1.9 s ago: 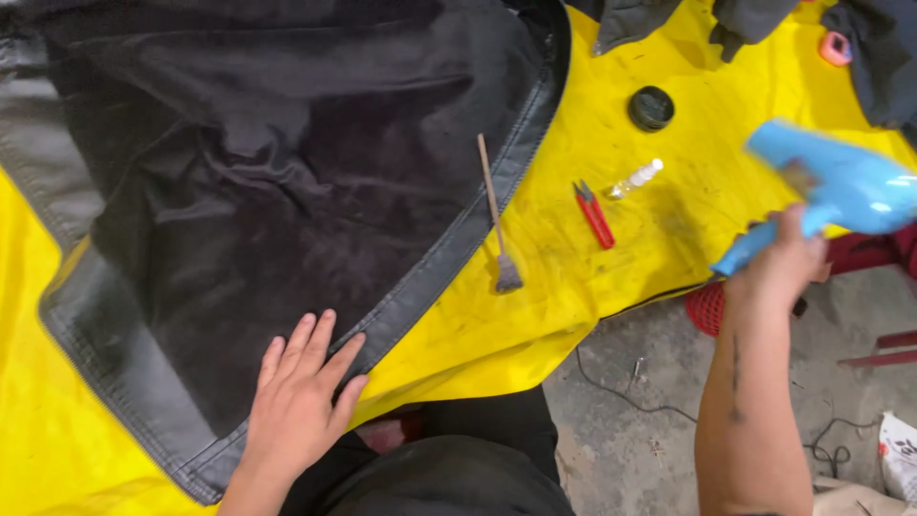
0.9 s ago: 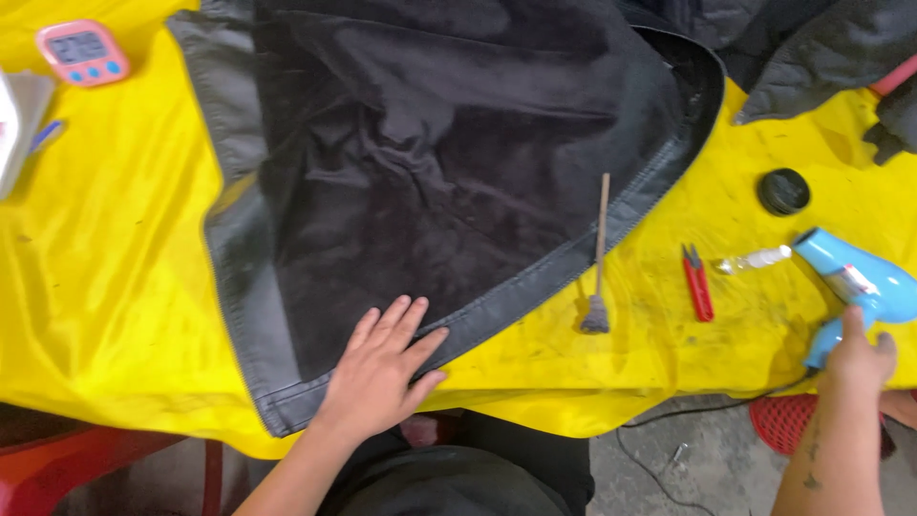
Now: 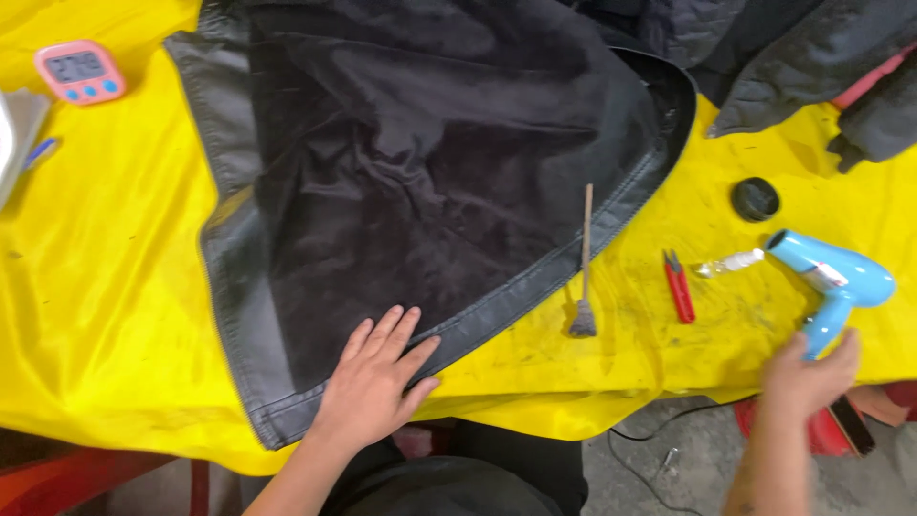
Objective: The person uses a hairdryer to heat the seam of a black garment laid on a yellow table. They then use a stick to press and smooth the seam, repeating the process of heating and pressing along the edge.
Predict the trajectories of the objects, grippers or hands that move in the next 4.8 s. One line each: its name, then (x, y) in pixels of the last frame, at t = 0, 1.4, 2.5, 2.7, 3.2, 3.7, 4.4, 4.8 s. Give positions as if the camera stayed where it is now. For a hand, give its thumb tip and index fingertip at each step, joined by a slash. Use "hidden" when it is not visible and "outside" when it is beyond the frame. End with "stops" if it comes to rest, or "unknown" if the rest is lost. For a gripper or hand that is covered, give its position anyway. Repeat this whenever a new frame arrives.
wooden stick with gray tip: (586, 259) (638, 233) (629, 222) (582, 271) (669, 265) (670, 279) (629, 268) (689, 297)
left hand: (438, 381)/(437, 339) (476, 333)/(479, 298) (475, 338)/(477, 302) (475, 339)/(476, 301) (475, 341)/(479, 300) (481, 343)/(477, 298) (495, 324)/(499, 313) (443, 351)/(451, 342)
right hand: (801, 337)/(852, 334) (574, 255)/(589, 247) (569, 252)/(581, 247) (517, 285)/(527, 280) (594, 271)/(602, 265) (603, 277)/(599, 277) (561, 274)/(569, 266) (617, 280)/(615, 277)

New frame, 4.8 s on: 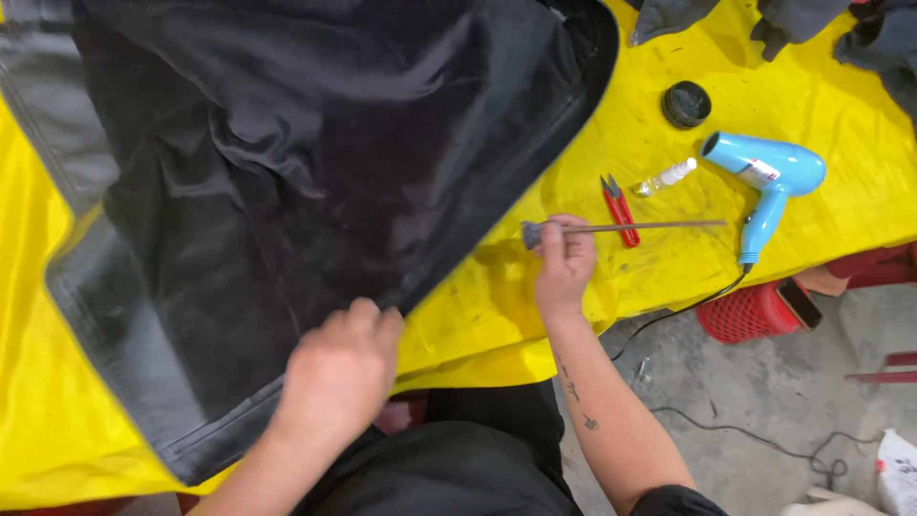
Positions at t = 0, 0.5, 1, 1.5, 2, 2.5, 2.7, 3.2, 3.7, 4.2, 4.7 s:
wooden stick with gray tip: (625, 226) (523, 274) (547, 216) (541, 244) (517, 323) (547, 295) (504, 319) (542, 285) (551, 206) (534, 222) (533, 304)
black leather jacket: (301, 179) (309, 204) (308, 189) stops
left hand: (380, 337)/(388, 325) (408, 324)/(411, 293) (411, 330)/(399, 275) (413, 332)/(399, 273) (410, 330)/(399, 274) (411, 329)/(399, 276) (413, 331)/(400, 276) (412, 332)/(400, 277) (389, 312)/(400, 278) (393, 317)/(399, 280) (398, 320)/(400, 276)
right hand: (552, 222)/(551, 219) (442, 290)/(444, 278) (494, 230)/(500, 225) (462, 275)/(478, 262) (448, 316)/(449, 304) (466, 308)/(474, 299) (444, 329)/(446, 319) (458, 301)/(462, 296) (490, 225)/(495, 222) (458, 253)/(478, 249) (460, 294)/(474, 300)

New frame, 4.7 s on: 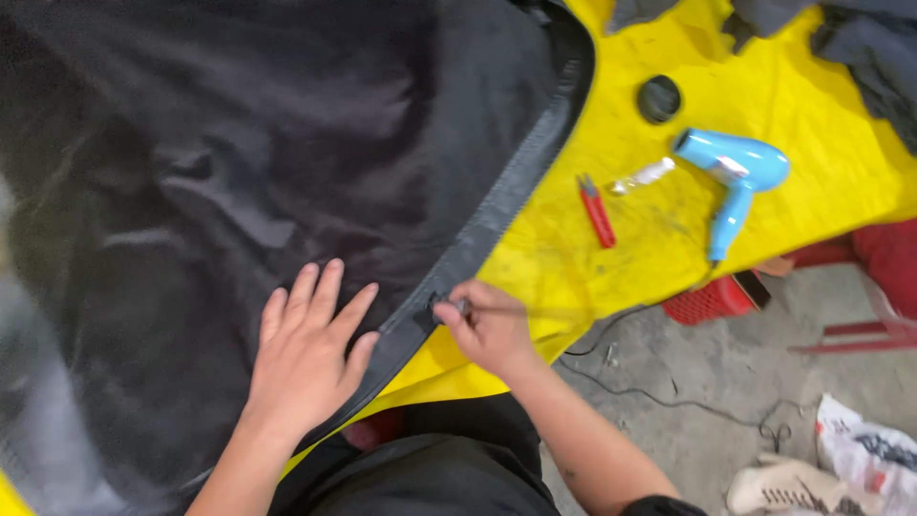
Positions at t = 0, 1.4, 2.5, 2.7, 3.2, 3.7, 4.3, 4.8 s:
wooden stick with gray tip: (516, 311) (823, 70) (527, 291) (553, 243) (519, 288) (537, 267) (529, 255) (552, 227)
left hand: (372, 337)/(373, 288) (393, 339)/(374, 284) (402, 370)/(397, 326) stops
right hand: (438, 304)/(453, 308) (750, 64)/(744, 55) (435, 318)/(449, 310) (459, 273)/(474, 277) (421, 317)/(436, 308) (437, 289)/(448, 282) (432, 278)/(439, 282) (466, 231)/(478, 234)

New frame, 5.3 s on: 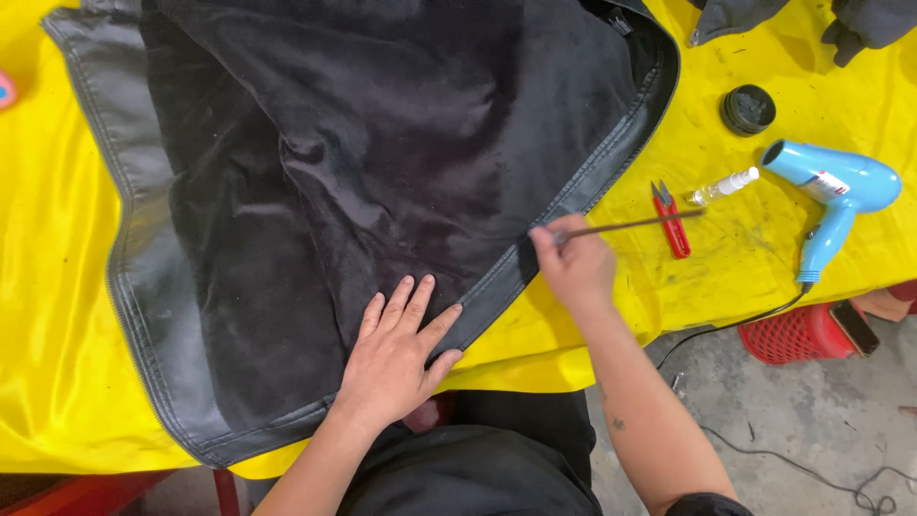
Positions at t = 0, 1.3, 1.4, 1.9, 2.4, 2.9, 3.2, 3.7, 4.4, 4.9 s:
wooden stick with gray tip: (623, 226) (639, 226) (642, 226) (504, 305) (580, 271) (591, 268) (537, 342) (545, 341) (599, 250) (581, 244)
left hand: (462, 353)/(460, 306) (270, 256)/(279, 253) (241, 277)/(202, 262) (437, 314)/(415, 258) (432, 316)/(413, 262) stops
right hand: (535, 230)/(548, 235) (541, 226)/(552, 226) (544, 225)/(555, 224) (474, 307)/(484, 295) (490, 283)/(500, 277) (495, 270)/(498, 269) (457, 347)/(456, 337) (469, 346)/(467, 337) (520, 269)/(517, 255) (509, 277)/(529, 285)

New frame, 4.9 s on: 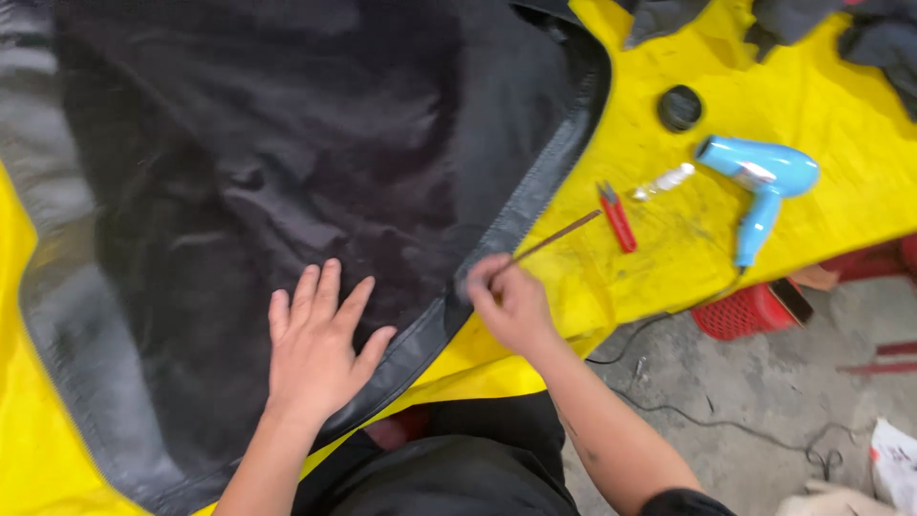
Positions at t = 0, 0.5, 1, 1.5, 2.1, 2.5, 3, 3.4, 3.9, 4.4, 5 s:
wooden stick with gray tip: (533, 249) (500, 243) (540, 234) (507, 253) (567, 229) (579, 278) (584, 296) (613, 263) (598, 193) (572, 155) (570, 157)
left hand: (388, 332)/(368, 282) (395, 330)/(368, 282) (396, 330)/(368, 280) (395, 330)/(368, 282) (389, 334)/(369, 283) (391, 330)/(368, 279) (388, 334)/(368, 283) (397, 330)/(370, 281) (399, 333)/(376, 286) (481, 269)/(473, 223) (462, 241)/(460, 211)
right hand: (466, 287)/(486, 293) (474, 275)/(474, 277) (490, 255)/(497, 257) (457, 274)/(464, 275) (490, 243)/(499, 241) (477, 284)/(496, 273) (490, 271)/(506, 268) (534, 224)/(541, 233) (529, 211)/(541, 235) (568, 204)/(578, 202) (736, 199)/(757, 208)

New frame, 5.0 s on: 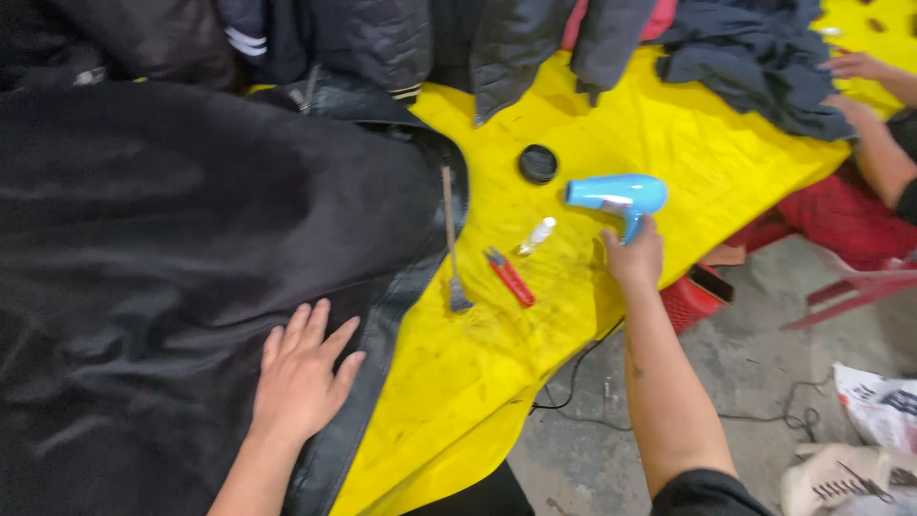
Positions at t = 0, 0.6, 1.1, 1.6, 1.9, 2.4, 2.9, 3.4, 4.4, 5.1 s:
blue hairdryer: (629, 195) (692, 259) (455, 326) (490, 307) (469, 360) (458, 357) (449, 328) (450, 337) (475, 294) (453, 353)
left hand: (359, 354)/(355, 322) (376, 380)/(358, 334) (365, 423)/(350, 367) (386, 408)/(383, 357) (347, 416)/(339, 367) (328, 412)/(325, 369) (329, 411)/(325, 372) (316, 407)/(320, 372) stops
right hand: (610, 231)/(631, 232) (669, 296)/(668, 289) (483, 395)/(487, 353) (516, 371)/(520, 329) (505, 423)/(501, 388) (493, 419)/(492, 380) (473, 389)/(487, 353) (484, 400)/(486, 360) (493, 360)/(515, 318) (481, 416)/(484, 378)

